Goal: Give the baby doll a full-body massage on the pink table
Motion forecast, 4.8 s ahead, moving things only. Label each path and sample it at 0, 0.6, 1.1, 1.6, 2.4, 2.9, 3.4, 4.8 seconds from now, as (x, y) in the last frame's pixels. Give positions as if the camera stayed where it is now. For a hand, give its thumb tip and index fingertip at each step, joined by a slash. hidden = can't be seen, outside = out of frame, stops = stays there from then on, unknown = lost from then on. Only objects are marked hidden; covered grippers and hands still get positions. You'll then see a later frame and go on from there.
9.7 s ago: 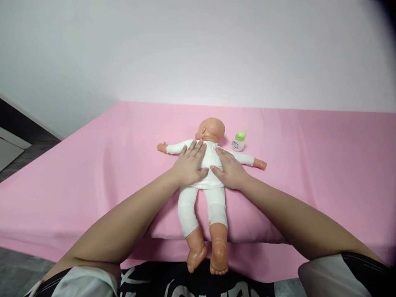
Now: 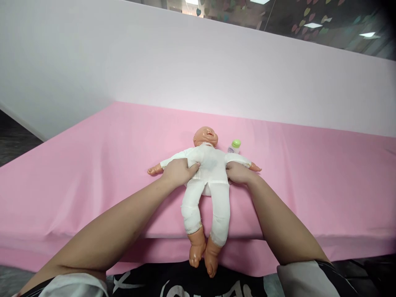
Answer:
left hand: (199, 163)/(189, 171) (199, 135)/(196, 137) (205, 134)/(202, 128) (204, 136)/(202, 129) (202, 137)/(201, 130) unknown
right hand: (221, 175)/(221, 175) (220, 145)/(221, 144) (211, 132)/(212, 130) (209, 134)/(213, 131) (211, 137)/(212, 132) (212, 136)/(211, 131) (210, 137)/(211, 131) (209, 137)/(211, 131)

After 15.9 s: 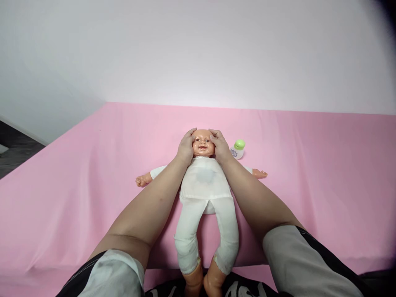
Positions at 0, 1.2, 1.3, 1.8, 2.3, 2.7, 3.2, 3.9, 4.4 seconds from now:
left hand: (195, 137)/(197, 129) (201, 140)/(197, 130) (202, 140)/(198, 130) (197, 138)/(197, 130) (199, 138)/(197, 130) (196, 139)/(196, 129) (196, 145)/(192, 138) (199, 149)/(190, 136) (197, 146)/(190, 136)
right hand: (208, 136)/(209, 131) (204, 139)/(209, 132) (204, 138)/(209, 132) (208, 139)/(209, 131) (206, 136)/(208, 131) (208, 139)/(207, 130) (205, 146)/(207, 136) (202, 149)/(209, 133) (205, 145)/(209, 134)

